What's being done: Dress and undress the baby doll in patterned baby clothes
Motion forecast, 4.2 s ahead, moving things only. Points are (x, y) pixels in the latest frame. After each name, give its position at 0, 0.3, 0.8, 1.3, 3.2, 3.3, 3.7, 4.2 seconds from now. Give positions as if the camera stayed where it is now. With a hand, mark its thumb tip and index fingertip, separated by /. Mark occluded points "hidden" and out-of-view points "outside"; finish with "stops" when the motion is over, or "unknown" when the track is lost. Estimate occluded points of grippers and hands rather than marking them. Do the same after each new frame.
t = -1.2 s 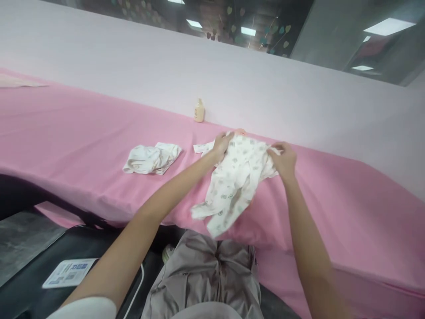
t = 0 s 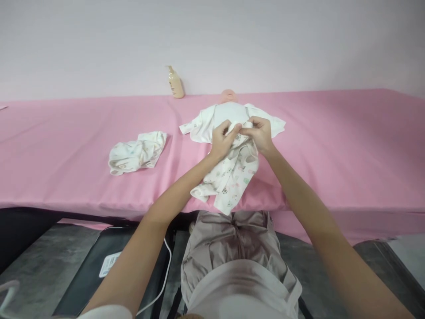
patterned baby pants: (231, 170) (231, 169) (233, 169) (235, 168) (240, 162) (242, 162) (241, 164) (245, 166)
left hand: (241, 125)/(232, 137) (236, 127)/(235, 128) (244, 134)/(244, 133) (240, 130)/(245, 134) (230, 117)/(237, 124) unknown
right hand: (239, 129)/(248, 132) (236, 126)/(251, 128) (243, 118)/(248, 126) (244, 117)/(246, 128) unknown

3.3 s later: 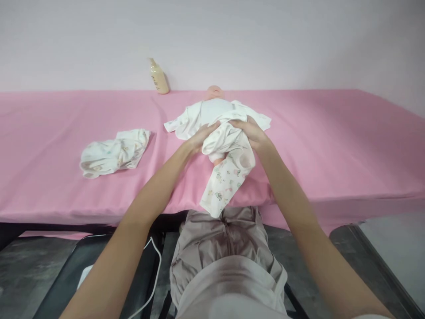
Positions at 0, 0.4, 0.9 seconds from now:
right hand: (225, 124)/(227, 119) (219, 133)/(217, 131) (228, 120)/(227, 126)

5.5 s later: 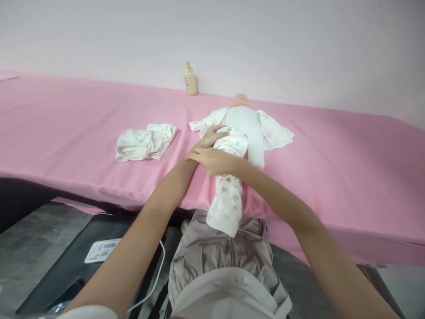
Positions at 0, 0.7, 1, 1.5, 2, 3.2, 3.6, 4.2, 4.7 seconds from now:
patterned baby pants: (228, 182) (229, 174) (230, 171) (231, 168) (242, 166) (247, 159) (246, 155) stops
left hand: (229, 134)/(227, 127) (247, 143)/(243, 135) (247, 135)/(244, 135) (250, 129)/(239, 139) (254, 147)/(249, 143) (252, 144)/(250, 138) (252, 140)/(253, 138) (251, 147)/(252, 138) (248, 134)/(250, 136)
right hand: (207, 165)/(190, 160) (248, 145)/(243, 143) (245, 151)/(240, 138) (246, 144)/(246, 138) (250, 127)/(249, 131) (259, 124)/(253, 128) (255, 133)/(254, 128) (256, 140)/(254, 134) (248, 140)/(249, 136)

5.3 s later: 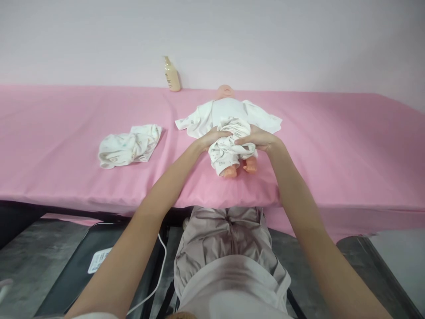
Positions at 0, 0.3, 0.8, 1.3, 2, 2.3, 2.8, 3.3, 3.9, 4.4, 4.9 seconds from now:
patterned baby pants: (230, 148) (229, 148) (230, 145) (224, 142) (238, 143) (234, 144) (243, 138) (245, 138) (248, 141) (236, 144) (235, 146)
left hand: (235, 134)/(236, 129) (235, 141)/(238, 132) (228, 140)/(229, 136) (224, 138)/(223, 137) (231, 126)/(234, 118) (242, 124)/(244, 118) (246, 131)/(260, 118) (253, 118)/(263, 98) (248, 147)/(248, 151) (234, 102)/(236, 108) (231, 110)/(231, 115)
right hand: (233, 141)/(230, 129) (235, 129)/(239, 129) (251, 128)/(246, 123) (235, 142)/(237, 133) (242, 128)/(241, 126) (240, 132)/(242, 134) (243, 120)/(242, 115) (250, 117)/(244, 116) (262, 111)/(257, 116) (235, 117)/(239, 117) unknown

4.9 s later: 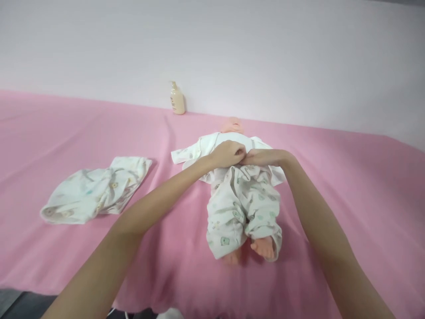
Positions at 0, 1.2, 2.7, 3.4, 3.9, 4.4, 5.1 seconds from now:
patterned baby pants: (243, 204) (246, 186) (245, 169) (244, 163) (243, 161) (245, 165) (247, 181)
patterned long-sleeved baby shirt: (222, 146) (222, 146) (222, 146) (222, 146) (222, 146) (222, 146) (245, 137)
baby doll: (237, 168) (237, 168) (240, 155) (245, 155) stops
left hand: (241, 156)/(241, 161) (232, 158)/(222, 159) (224, 138)/(219, 144) (222, 134)/(216, 137) (224, 131)/(218, 136) (219, 131)/(213, 127) (223, 117)/(222, 123)

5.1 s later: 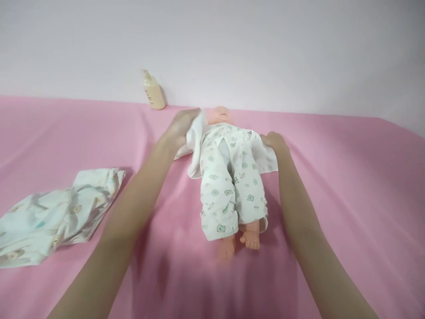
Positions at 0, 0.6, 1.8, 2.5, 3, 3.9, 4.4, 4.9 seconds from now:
patterned long-sleeved baby shirt: (226, 142) (216, 147) (224, 148) (225, 152) (223, 152) (224, 151) (225, 151) (228, 153)
left hand: (203, 113)/(203, 120) (229, 153)/(236, 150) (221, 121)/(224, 125) (227, 125)/(231, 123) (226, 126)/(230, 122) (225, 126)/(226, 124) (223, 129)/(227, 129) (229, 137)/(228, 139)
right hand: (261, 135)/(263, 140) (228, 128)/(235, 128) (237, 125)/(234, 125) (236, 122)/(233, 125) (231, 124)/(229, 125) (226, 130)/(226, 130) (230, 127)/(231, 129) (236, 138)/(234, 141)

